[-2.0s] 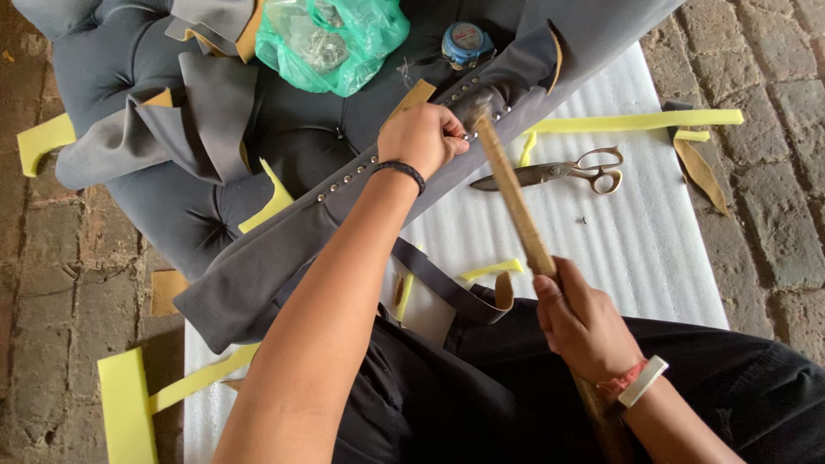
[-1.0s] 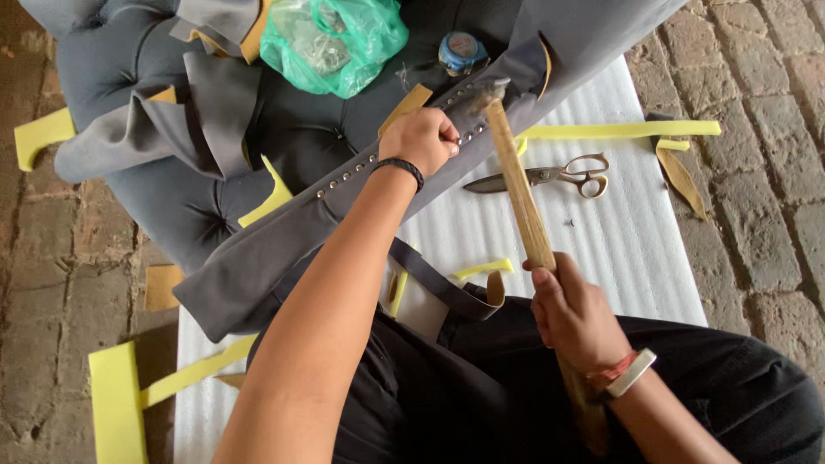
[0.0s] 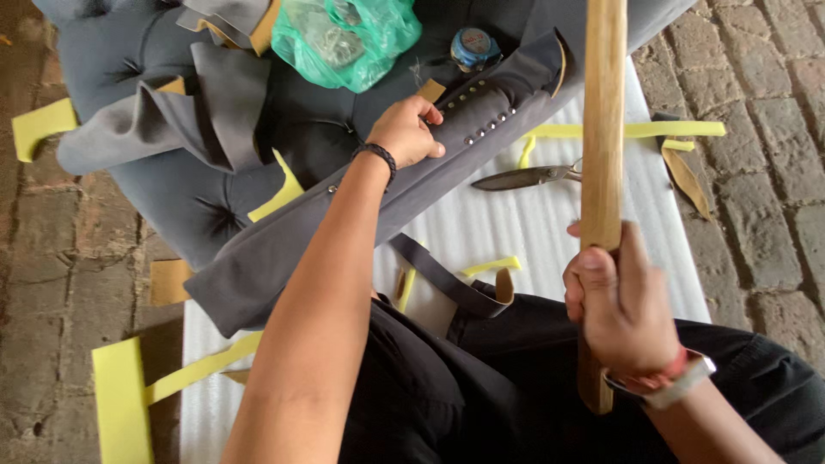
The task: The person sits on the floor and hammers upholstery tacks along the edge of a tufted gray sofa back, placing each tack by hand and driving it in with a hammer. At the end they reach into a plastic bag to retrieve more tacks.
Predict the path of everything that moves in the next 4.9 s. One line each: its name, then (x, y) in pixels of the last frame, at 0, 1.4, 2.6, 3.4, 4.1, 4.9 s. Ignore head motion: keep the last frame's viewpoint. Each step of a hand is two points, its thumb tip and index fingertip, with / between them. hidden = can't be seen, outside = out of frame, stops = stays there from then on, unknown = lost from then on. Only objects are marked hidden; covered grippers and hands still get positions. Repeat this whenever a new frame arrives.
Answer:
wooden-handled hammer: (602, 174) (529, 238) (510, 146) (490, 128) (487, 129) (530, 269)
left hand: (438, 154)/(434, 124) (340, 134)/(342, 121) (461, 171)/(461, 166) (451, 154)/(449, 146) (464, 148)/(456, 143) (454, 149)/(449, 138)
right hand: (576, 245)/(563, 236) (508, 265)/(508, 255) (486, 173)/(484, 186) (471, 142)/(475, 149) (464, 145)/(473, 156) (524, 276)/(521, 279)

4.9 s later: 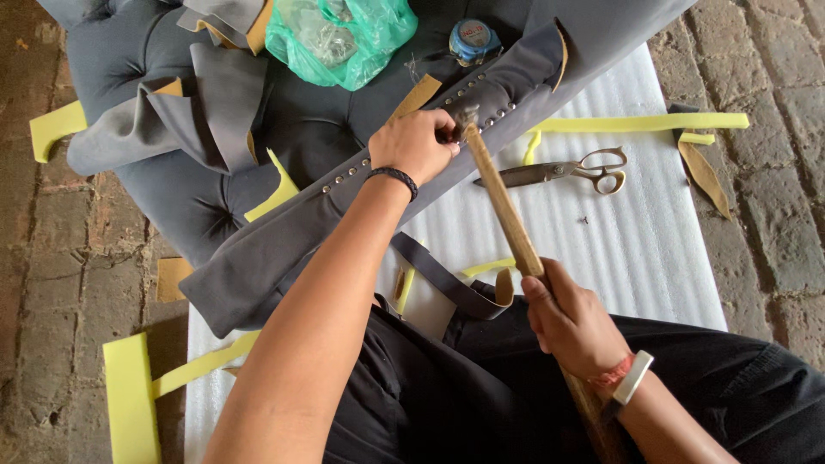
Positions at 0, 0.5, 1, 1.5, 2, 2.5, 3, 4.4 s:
wooden-handled hammer: (531, 271) (540, 265) (557, 264) (558, 238) (550, 261) (543, 251) (521, 243) (499, 268)
green plastic bag: (340, 36) (340, 36) (340, 36) (340, 36) (340, 36) (340, 36) (340, 36) (352, 49)
small clear bag of tacks: (324, 35) (324, 35) (324, 35) (324, 35) (324, 35) (324, 35) (324, 35) (310, 49)
left hand: (456, 145)/(451, 134) (453, 146)/(452, 136) (454, 149)/(438, 115) (434, 151)/(432, 119) (431, 146)/(430, 116) (427, 132)/(422, 117) (326, 44)/(315, 10) (297, 20)/(308, 22)
right hand: (524, 278)/(523, 281) (535, 274)/(531, 279) (547, 271)/(538, 272) (546, 263)/(548, 248) (534, 272)/(550, 286) (538, 266)/(538, 270) (509, 291)/(529, 261) (368, 66)/(358, 19)

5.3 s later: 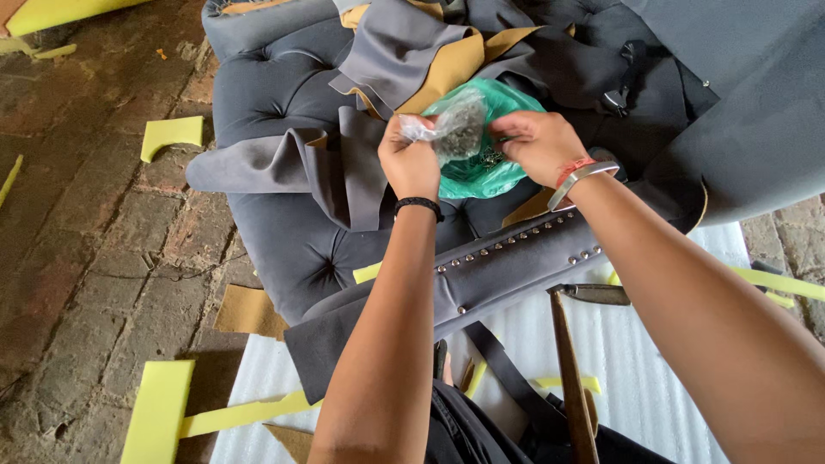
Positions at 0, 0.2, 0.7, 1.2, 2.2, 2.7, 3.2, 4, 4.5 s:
green plastic bag: (487, 142) (489, 144) (474, 151) (490, 143) (482, 148) (472, 143) (475, 142) (458, 137) (474, 136)
small clear bag of tacks: (454, 126) (437, 121) (399, 172) (379, 175) stops
left hand: (426, 127)/(429, 121) (408, 127)/(403, 114) (363, 138)/(354, 124) (452, 158)/(426, 104) (426, 141)/(430, 114) (435, 127)/(429, 109) (431, 123)/(416, 124) (439, 143)/(423, 110) (444, 179)/(401, 125)
right hand: (500, 147)/(485, 126) (513, 149)/(494, 132) (493, 153)/(539, 111) (512, 105)/(502, 103) (495, 151)/(498, 127) (494, 149)/(487, 129) (505, 125)/(493, 130) (472, 167)/(469, 148) (481, 160)/(478, 132)

